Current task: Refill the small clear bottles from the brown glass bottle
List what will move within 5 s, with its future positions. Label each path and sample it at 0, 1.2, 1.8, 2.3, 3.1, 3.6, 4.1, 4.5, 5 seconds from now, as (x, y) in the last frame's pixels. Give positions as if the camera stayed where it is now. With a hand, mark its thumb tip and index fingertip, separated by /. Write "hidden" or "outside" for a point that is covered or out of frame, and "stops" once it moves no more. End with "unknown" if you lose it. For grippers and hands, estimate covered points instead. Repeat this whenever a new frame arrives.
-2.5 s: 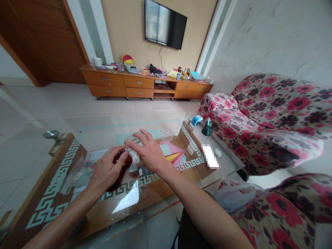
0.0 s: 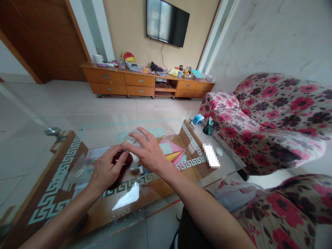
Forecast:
clear plastic bottle: (133, 153) (132, 153) (131, 152) (131, 149) (128, 148) stops
left hand: (127, 153)/(129, 150) (127, 154)/(128, 152) (126, 154)/(127, 154) (126, 155)/(127, 155) (126, 155)/(125, 154) (124, 156)/(124, 155) stops
right hand: (137, 149)/(124, 146) (135, 151)/(122, 147) (134, 151)/(119, 148) (133, 151)/(120, 148) (132, 153)/(117, 151) (134, 154)/(114, 153) (129, 157)/(127, 131) (122, 159)/(130, 129) (129, 157)/(129, 130)

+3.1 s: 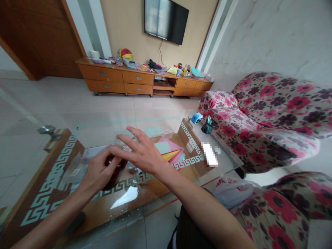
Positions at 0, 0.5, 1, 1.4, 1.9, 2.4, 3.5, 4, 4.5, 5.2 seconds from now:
clear plastic bottle: (124, 147) (122, 146) (121, 146) (123, 145) (123, 145) (121, 146) (121, 147) (119, 148) (118, 149) (114, 152)
left hand: (122, 154)/(122, 153) (120, 155)/(120, 154) (117, 154)/(117, 155) (117, 156)/(119, 154) (118, 156)/(119, 155) (118, 158)/(119, 158) (121, 160)/(119, 156) (120, 160)/(118, 156) (119, 161)/(116, 160) (120, 163)/(111, 167)
right hand: (129, 152)/(112, 150) (130, 153)/(110, 152) (126, 156)/(123, 129) (118, 159)/(126, 128) (126, 157)/(125, 129) (126, 158)/(122, 132) (126, 159)/(120, 134) (125, 159)/(120, 133) (128, 160)/(114, 136) (131, 161)/(109, 142)

